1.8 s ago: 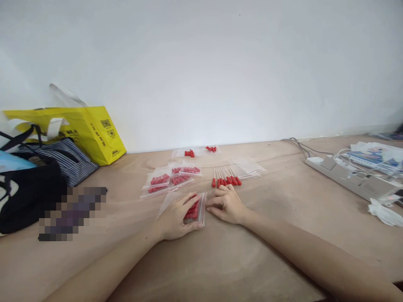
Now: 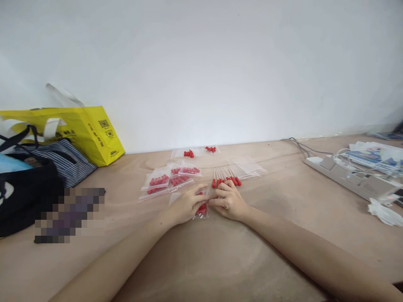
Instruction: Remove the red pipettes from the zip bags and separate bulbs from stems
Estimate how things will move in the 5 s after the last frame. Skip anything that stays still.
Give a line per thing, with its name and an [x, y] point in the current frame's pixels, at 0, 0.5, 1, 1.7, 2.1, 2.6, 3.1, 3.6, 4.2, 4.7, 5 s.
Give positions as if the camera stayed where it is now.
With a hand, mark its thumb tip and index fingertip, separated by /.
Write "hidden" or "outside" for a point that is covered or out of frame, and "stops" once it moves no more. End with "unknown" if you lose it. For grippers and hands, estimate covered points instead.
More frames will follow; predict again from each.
bunch of red-bulb pipettes: hidden hidden hidden hidden hidden [200, 208] [208, 201] [213, 199] [219, 194] [228, 170] [222, 177]
left hand: [203, 199]/[211, 200] [203, 201]/[208, 205] [197, 210]/[203, 193] [192, 214]/[198, 195] [192, 213]/[198, 195] [192, 214]/[199, 196] [190, 212]/[197, 198] [188, 211]/[197, 199] [184, 211]/[193, 197] stops
right hand: [210, 202]/[207, 205] [208, 204]/[208, 208] [216, 207]/[214, 209] [207, 211]/[206, 209] [208, 212]/[203, 203] [204, 215]/[201, 206] [211, 203]/[212, 195] [211, 207]/[214, 199] [215, 198]/[221, 194] [227, 171]/[230, 173] [222, 178]/[222, 181]

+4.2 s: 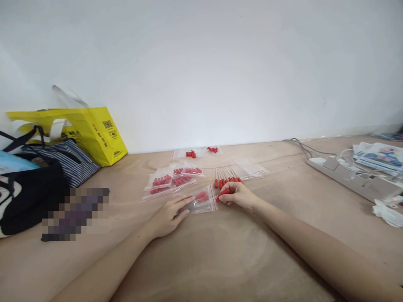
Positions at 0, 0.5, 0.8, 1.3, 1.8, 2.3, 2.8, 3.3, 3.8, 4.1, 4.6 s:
bunch of red-bulb pipettes: [222, 195] [231, 171] [225, 178] [222, 180] hidden hidden hidden hidden hidden hidden hidden
bunch of red-bulb pipettes: [201, 196] [201, 196] [201, 196] [201, 196] [201, 196] [205, 205] [218, 201] [220, 198] [227, 191] [234, 165] [212, 182]
right hand: [219, 198]/[224, 194] [230, 172]/[233, 173] [225, 179]/[225, 181] [212, 182]/[221, 180] [215, 201]/[214, 200] [206, 213]/[209, 202] [214, 209]/[214, 205] [219, 200]/[221, 198] [227, 196]/[224, 193] [232, 166]/[232, 164] [212, 184]/[210, 185]

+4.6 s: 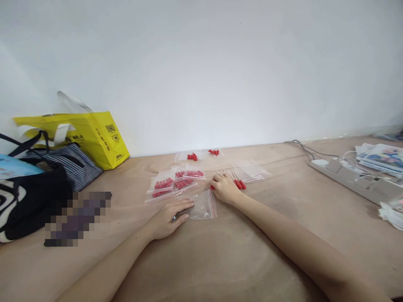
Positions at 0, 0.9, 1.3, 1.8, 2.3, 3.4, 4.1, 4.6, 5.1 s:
clear zip bag: [200, 206] [200, 206] [200, 206] [241, 166] [248, 168] [243, 164] [242, 166] [252, 173] [261, 179]
clear zip bag: [194, 172] [194, 172] [194, 172] [194, 172] [194, 172] [187, 210] stops
bunch of red-bulb pipettes: [213, 185] [204, 185] [204, 185] [204, 185] [204, 185] hidden hidden hidden hidden
left hand: [188, 215]/[196, 205] [188, 215]/[196, 204] [187, 216]/[196, 202] [184, 194]/[187, 184] [186, 177]/[191, 175] [190, 230]/[199, 230] [193, 232]/[199, 206] [195, 229]/[197, 204] [193, 228]/[196, 204]
right hand: [214, 186]/[211, 188] [217, 189]/[216, 188] [205, 206]/[212, 204] [248, 163]/[248, 170] [255, 170]/[261, 171] [204, 194]/[207, 189] [251, 169]/[248, 170] [259, 185]/[259, 187] [259, 178]/[253, 176]

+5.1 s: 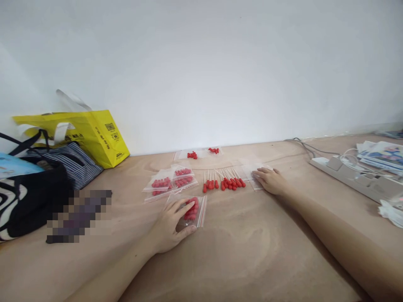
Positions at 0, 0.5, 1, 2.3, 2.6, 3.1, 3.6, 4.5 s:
left hand: [193, 226]/[196, 203] [195, 221]/[193, 199] [199, 206]/[210, 204] [197, 206]/[203, 208] [198, 206]/[201, 212] [198, 206]/[203, 211] [199, 210]/[203, 216] [186, 223]/[191, 199]
right hand: [258, 177]/[253, 174] [211, 207]/[210, 209] [211, 214]/[209, 215] [206, 213]/[204, 215] [207, 212]/[206, 216] [207, 212]/[205, 214] [207, 210]/[206, 215] [211, 218]/[207, 218]

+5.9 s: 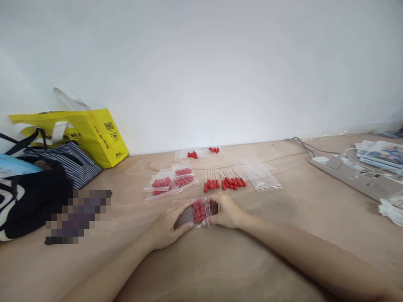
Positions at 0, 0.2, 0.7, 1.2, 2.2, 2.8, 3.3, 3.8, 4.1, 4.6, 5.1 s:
bunch of red-bulb pipettes: [200, 216] [201, 215] [204, 213] [221, 205] [242, 179] [220, 181] stops
bunch of red-bulb pipettes: hidden hidden hidden [197, 203] [197, 203] [197, 203] [197, 203] [197, 203] [197, 203] [203, 209] [205, 214]
right hand: [202, 225]/[204, 211] [204, 226]/[206, 211] [204, 225]/[201, 213] [228, 210]/[223, 204] [239, 184]/[238, 180] [221, 179]/[218, 182] [215, 178]/[218, 181] [215, 209]/[213, 210] [209, 215]/[203, 210] [210, 219]/[204, 209] [209, 221]/[208, 213]

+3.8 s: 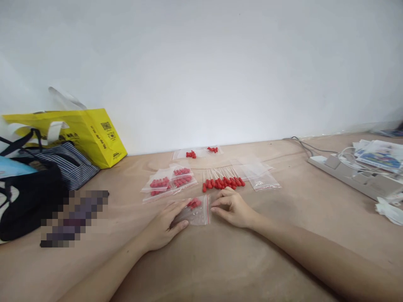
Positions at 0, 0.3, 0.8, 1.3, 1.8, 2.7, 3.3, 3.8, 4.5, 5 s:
clear zip bag: [191, 211] [195, 214] [197, 215] [198, 216] [194, 213] [192, 213] [192, 213] [237, 164] [246, 165] [246, 165]
clear zip bag: [159, 181] [159, 181] [159, 181] [159, 181] [159, 181] [159, 181] [159, 181] [159, 182] [158, 185] [179, 213]
bunch of red-bulb pipettes: [195, 204] [195, 204] [201, 210] [203, 215] [221, 195] [202, 182] stops
left hand: [187, 221]/[192, 200] [187, 218]/[195, 201] [190, 224]/[196, 202] [190, 223]/[196, 202] [186, 221]/[190, 201] [184, 222]/[190, 205] [184, 222]/[191, 206] [159, 192]/[162, 184] [155, 190]/[158, 191] [190, 210]/[186, 219]
right hand: [213, 210]/[211, 210] [208, 216]/[202, 210] [209, 219]/[202, 210] [207, 222]/[207, 213] [226, 194]/[224, 190] [200, 186]/[200, 187] [210, 204]/[201, 202] [252, 169]/[250, 166] [239, 191]/[233, 189] [226, 207]/[219, 207]

